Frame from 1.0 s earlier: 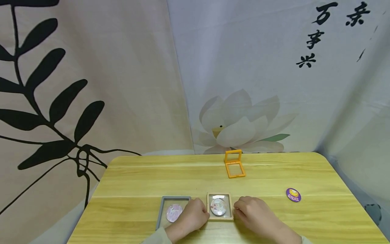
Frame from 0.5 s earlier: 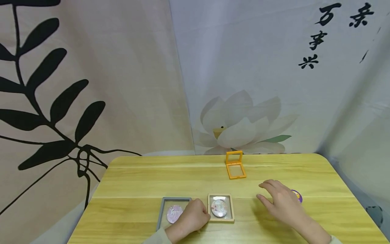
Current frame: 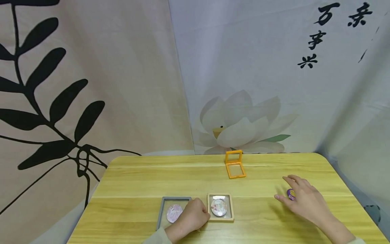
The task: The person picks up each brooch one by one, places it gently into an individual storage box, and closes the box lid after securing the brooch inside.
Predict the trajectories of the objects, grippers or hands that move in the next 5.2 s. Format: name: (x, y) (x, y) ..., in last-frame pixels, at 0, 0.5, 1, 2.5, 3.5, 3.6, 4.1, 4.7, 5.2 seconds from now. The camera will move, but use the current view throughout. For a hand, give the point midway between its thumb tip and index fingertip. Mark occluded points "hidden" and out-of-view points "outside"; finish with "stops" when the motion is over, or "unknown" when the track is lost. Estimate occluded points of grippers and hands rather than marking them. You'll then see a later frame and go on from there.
round purple and yellow brooch: (293, 195) (294, 195) (294, 194) (295, 194) (295, 195) (295, 195) (295, 191) (289, 187) (282, 186)
orange hinged storage box: (235, 165) (235, 165) (235, 165) (235, 165) (236, 165) (236, 166) (241, 172) (246, 178) (251, 183)
left hand: (201, 219) (202, 219) (202, 220) (222, 171) (224, 172) (224, 173) (230, 180) (235, 186) (239, 191)
right hand: (275, 187) (284, 193) (287, 194) (287, 194) (287, 194) (288, 194) (287, 191) (281, 188) (274, 187)

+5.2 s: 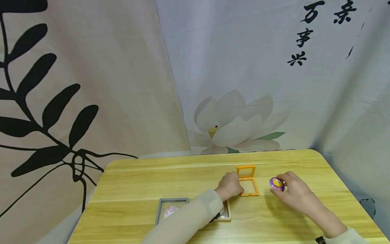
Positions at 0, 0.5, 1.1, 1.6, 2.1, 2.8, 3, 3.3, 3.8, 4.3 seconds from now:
round purple and yellow brooch: (277, 184) (272, 186) (265, 193) (260, 196) (256, 199) stops
orange hinged storage box: (247, 182) (253, 187) (255, 193) (255, 194) (255, 195) (255, 195) (255, 195) (255, 195) (256, 195) (256, 199)
left hand: (235, 190) (239, 193) (241, 201) (239, 204) stops
right hand: (270, 185) (264, 187) (257, 194) (253, 197) (249, 199) (252, 195) (257, 188) (258, 179) (259, 181) (261, 193)

